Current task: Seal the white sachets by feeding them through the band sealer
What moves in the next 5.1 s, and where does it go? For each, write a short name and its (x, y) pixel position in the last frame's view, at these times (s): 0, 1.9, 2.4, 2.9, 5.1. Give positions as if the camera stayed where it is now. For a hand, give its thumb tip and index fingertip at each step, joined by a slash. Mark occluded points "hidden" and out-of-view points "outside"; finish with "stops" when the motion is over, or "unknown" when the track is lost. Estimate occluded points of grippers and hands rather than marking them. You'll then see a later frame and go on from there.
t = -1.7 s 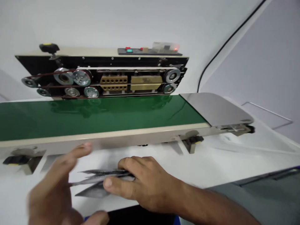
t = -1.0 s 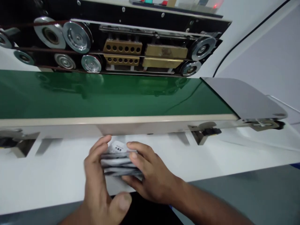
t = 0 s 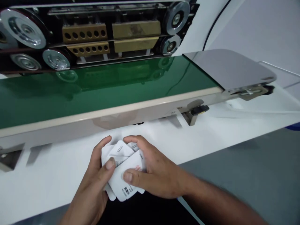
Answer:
stack of white sachets: (121, 164) hidden hidden (132, 163) hidden
white sachet: (127, 177) (244, 37) (199, 37) (162, 24) (162, 24)
white sachet: hidden hidden hidden (121, 177) (224, 33)
right hand: (124, 180)/(124, 140) (239, 32)/(242, 26) (194, 28)/(193, 30) (168, 144)/(178, 95) (215, 45)/(206, 36)

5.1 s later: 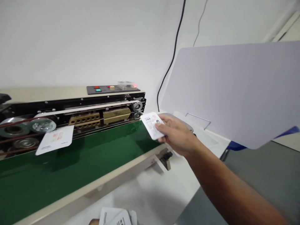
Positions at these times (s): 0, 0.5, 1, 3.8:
white sachet: (153, 125) (147, 112) (128, 125) (128, 125)
white sachet: hidden hidden outside (128, 116)
right hand: (153, 124)/(149, 118) (144, 110)/(144, 112) (119, 196)/(119, 168) (118, 205)/(120, 180)

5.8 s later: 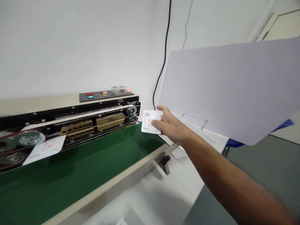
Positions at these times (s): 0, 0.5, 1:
white sachet: (152, 122) (140, 116) (124, 132)
right hand: (152, 121)/(157, 107) (140, 115)/(143, 106) (118, 212)/(121, 183)

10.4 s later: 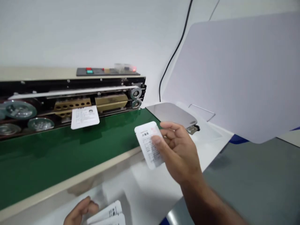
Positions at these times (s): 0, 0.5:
white sachet: (151, 145) (148, 102)
right hand: (153, 134)/(159, 126) (149, 96)/(150, 95)

